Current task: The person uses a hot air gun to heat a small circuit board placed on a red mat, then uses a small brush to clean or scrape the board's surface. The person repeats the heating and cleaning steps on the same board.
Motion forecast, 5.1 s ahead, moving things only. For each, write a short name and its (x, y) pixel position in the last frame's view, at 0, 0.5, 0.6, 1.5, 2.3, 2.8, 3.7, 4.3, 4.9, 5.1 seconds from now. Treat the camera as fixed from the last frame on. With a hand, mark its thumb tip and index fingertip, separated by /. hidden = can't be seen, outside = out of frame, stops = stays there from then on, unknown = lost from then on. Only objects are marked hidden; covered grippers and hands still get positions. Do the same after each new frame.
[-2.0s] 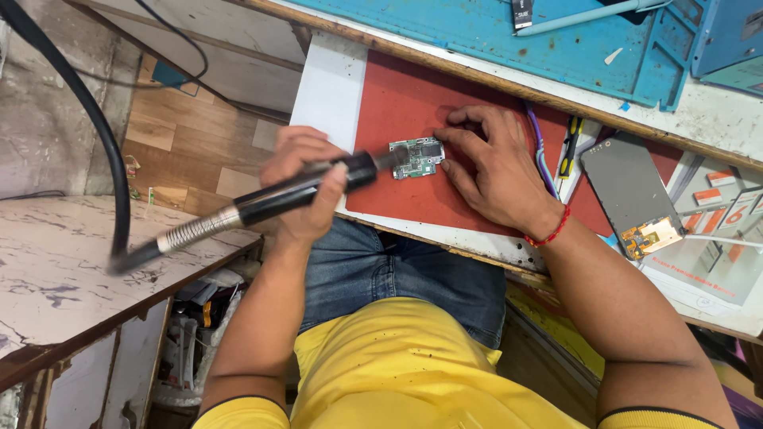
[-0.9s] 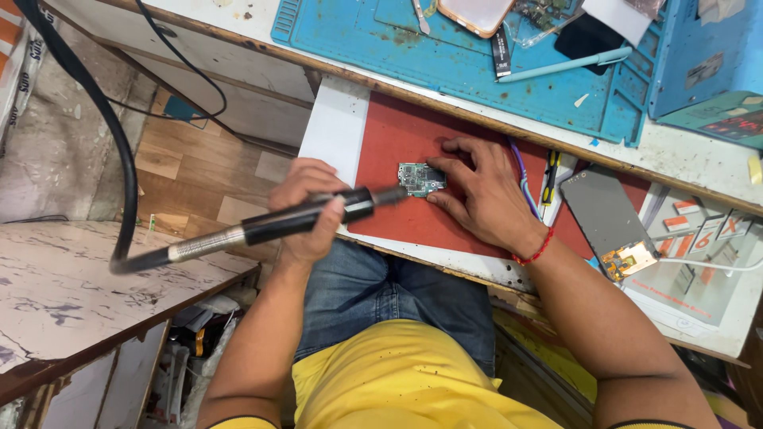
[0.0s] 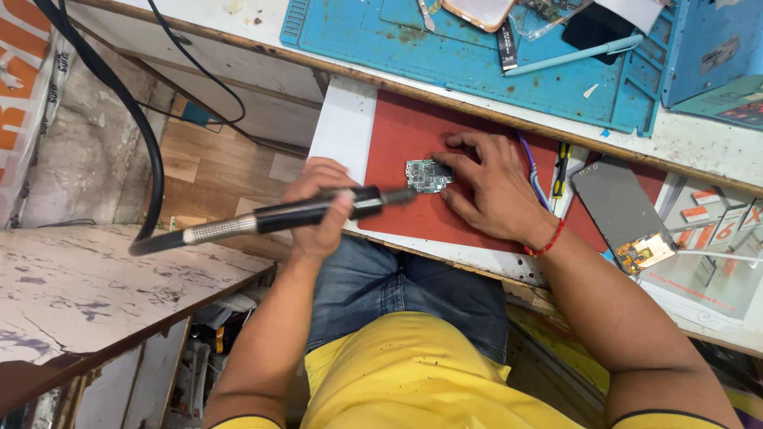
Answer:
black hot air gun: (315, 211) (311, 204) (315, 209) (319, 206) (324, 206) (307, 218) (311, 219) (298, 205) (311, 216) (308, 211)
left hand: (351, 196)/(349, 187) (341, 183)/(337, 178) (344, 185)/(337, 179) (358, 192)/(349, 180) (361, 186)/(346, 179) (341, 199)/(336, 191) (340, 196)/(334, 187) (318, 181)/(317, 173) (349, 192)/(342, 185) (338, 189)/(334, 180)

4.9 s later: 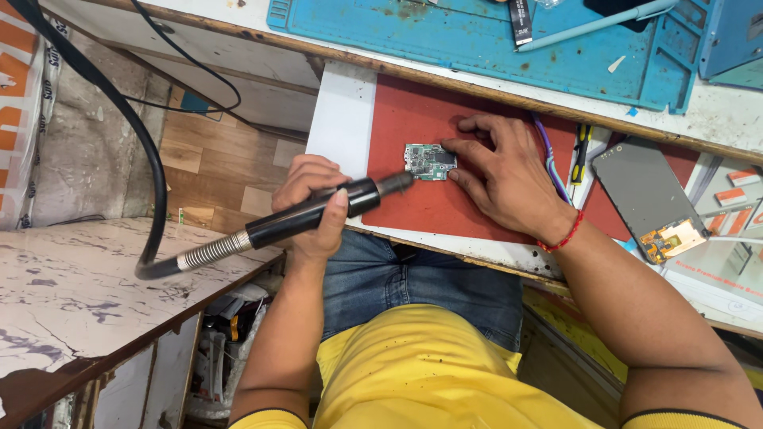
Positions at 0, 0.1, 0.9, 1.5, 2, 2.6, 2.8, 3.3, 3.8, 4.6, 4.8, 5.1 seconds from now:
black hot air gun: (311, 214) (308, 209) (312, 221) (304, 202) (307, 201) (324, 212) (327, 215) (327, 218) (324, 221) (306, 197) (330, 214) (333, 212)
small green circuit board: (430, 162) (431, 163) (428, 161) (430, 161) (425, 171) (420, 172) (419, 170) (418, 171) (417, 171) (436, 163) stops
left hand: (349, 187)/(343, 180) (338, 185)/(334, 175) (341, 194)/(336, 186) (335, 182)/(331, 176) (344, 183)/(336, 174) (365, 198)/(355, 180) (360, 193)/(351, 179) (358, 204)/(353, 192) (359, 202)/(352, 189) (342, 174)/(336, 167) (368, 201)/(362, 187) (367, 196)/(361, 185)
right hand: (454, 177)/(447, 144) (455, 177)/(447, 143) (456, 174)/(450, 141) (457, 176)/(449, 142) (452, 180)/(447, 146) (448, 184)/(445, 151) (449, 184)/(445, 151) (447, 183)/(443, 149) (447, 183)/(444, 150) (452, 191)/(447, 144) stops

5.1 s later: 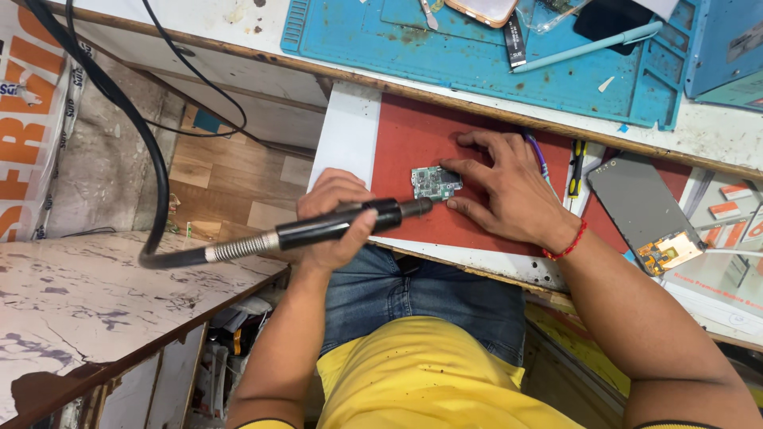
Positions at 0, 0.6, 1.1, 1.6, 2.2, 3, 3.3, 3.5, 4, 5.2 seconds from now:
black hot air gun: (337, 225) (335, 229) (335, 230) (312, 223) (372, 222) outside outside stops
small green circuit board: (436, 182) (436, 186) (436, 188) (435, 189) (415, 195) (415, 195) (415, 195) (415, 195) (427, 198) (434, 184)
purple toothbrush: (542, 163) (542, 163) (542, 163) (542, 163) (542, 163) (542, 163) (542, 163) (534, 169) (518, 181) (468, 178)
left hand: (370, 210)/(364, 200) (366, 210)/(359, 197) (364, 210)/(358, 203) (334, 195)/(333, 186) (333, 240)/(342, 212) outside outside (396, 153)/(381, 126) (432, 207)/(419, 166) (435, 202)/(415, 171)
right hand: (453, 208)/(444, 166) (452, 210)/(442, 171) (454, 210)/(443, 169) (453, 212)/(446, 168) (436, 217)/(431, 178) (434, 237)/(446, 170) (450, 230)/(462, 223) (498, 175)/(507, 160) (522, 197)/(528, 183) (491, 226)/(463, 178)

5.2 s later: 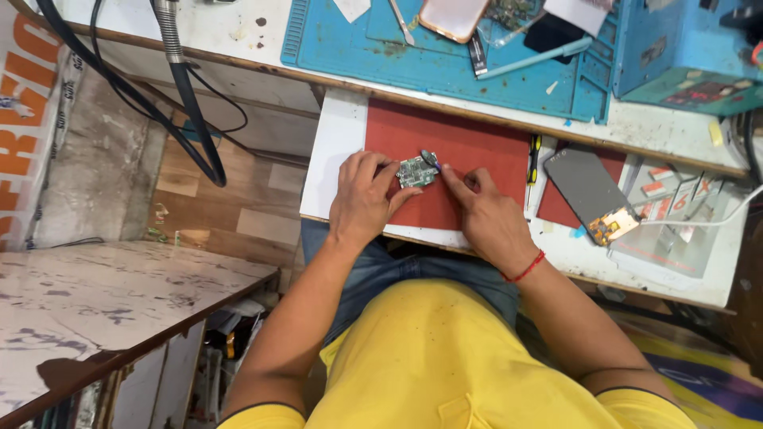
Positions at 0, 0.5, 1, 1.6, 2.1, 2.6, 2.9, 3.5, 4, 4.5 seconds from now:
small green circuit board: (417, 172) (408, 171) (413, 156) (406, 162) (411, 155) (412, 148) (421, 141) (420, 158) (417, 150) (417, 179)
purple toothbrush: (445, 169) (434, 183) (419, 183) (432, 179) (423, 184) (436, 168) (448, 145) (427, 183) (442, 160) (447, 178)
left hand: (417, 193)/(398, 166) (411, 196)/(397, 162) (413, 189)/(397, 157) (412, 193)/(398, 160) (413, 193)/(397, 161) (414, 184)/(399, 155) (417, 181)/(401, 151) (416, 192)/(399, 162) (416, 188)/(400, 158) (416, 213)/(401, 182)
right hand: (466, 212)/(440, 171) (459, 216)/(430, 177) (464, 215)/(434, 177) (458, 213)/(431, 179) (462, 214)/(434, 179) (469, 202)/(444, 168) (467, 191)/(442, 158) (464, 201)/(440, 170) (466, 203)/(442, 167) (469, 228)/(440, 193)

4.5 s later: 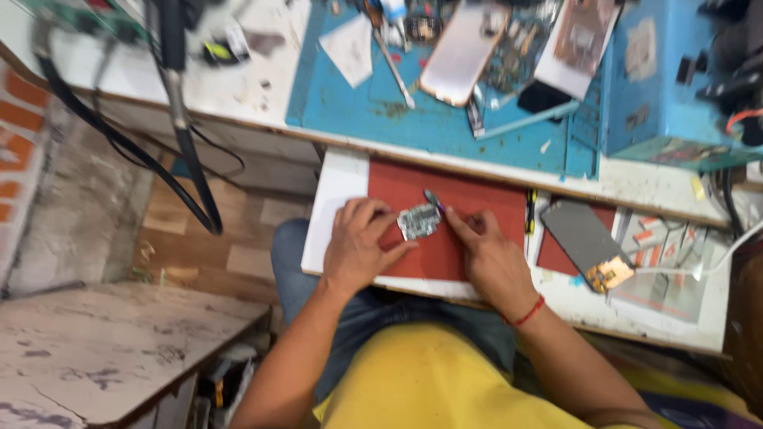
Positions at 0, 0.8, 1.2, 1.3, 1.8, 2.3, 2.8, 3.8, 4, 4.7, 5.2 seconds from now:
small green circuit board: (418, 220) (421, 208) (423, 206) (420, 206) (420, 206) (421, 204) (425, 205) (424, 205) (427, 201) (421, 206) (424, 209)
purple toothbrush: (444, 210) (425, 225) (426, 221) (441, 202) (445, 197) (443, 201) (418, 224) (432, 226) (420, 207) (448, 196) (440, 208)
left hand: (412, 244)/(397, 212) (410, 233)/(397, 205) (410, 232)/(398, 205) (411, 232)/(399, 205) (411, 228)/(398, 200) (414, 229)/(400, 196) (412, 231)/(399, 194) (414, 228)/(397, 190) (416, 228)/(401, 191) (415, 229)/(400, 195) (415, 235)/(398, 202)
right hand: (464, 258)/(436, 223) (464, 249)/(438, 214) (470, 246)/(441, 214) (469, 248)/(441, 214) (465, 250)/(445, 214) (465, 248)/(440, 210) (462, 249)/(435, 215) (450, 255)/(429, 213) (448, 255)/(429, 215) (463, 247)/(439, 214) (460, 251)/(438, 215)

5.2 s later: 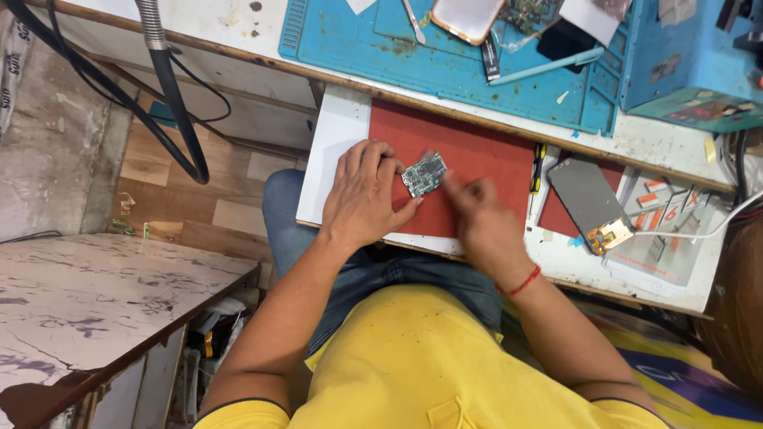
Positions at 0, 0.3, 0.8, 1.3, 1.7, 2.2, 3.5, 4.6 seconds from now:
purple toothbrush: (441, 174) (421, 192) (456, 161) (445, 171) (432, 185) (445, 174) (436, 185) (425, 201)
right hand: (462, 218)/(439, 182) (464, 215)/(437, 183) (482, 199)/(464, 161) (470, 211)/(444, 176) (464, 214)/(441, 180) (468, 220)/(443, 188) (468, 212)/(444, 175) (470, 231)/(442, 190)

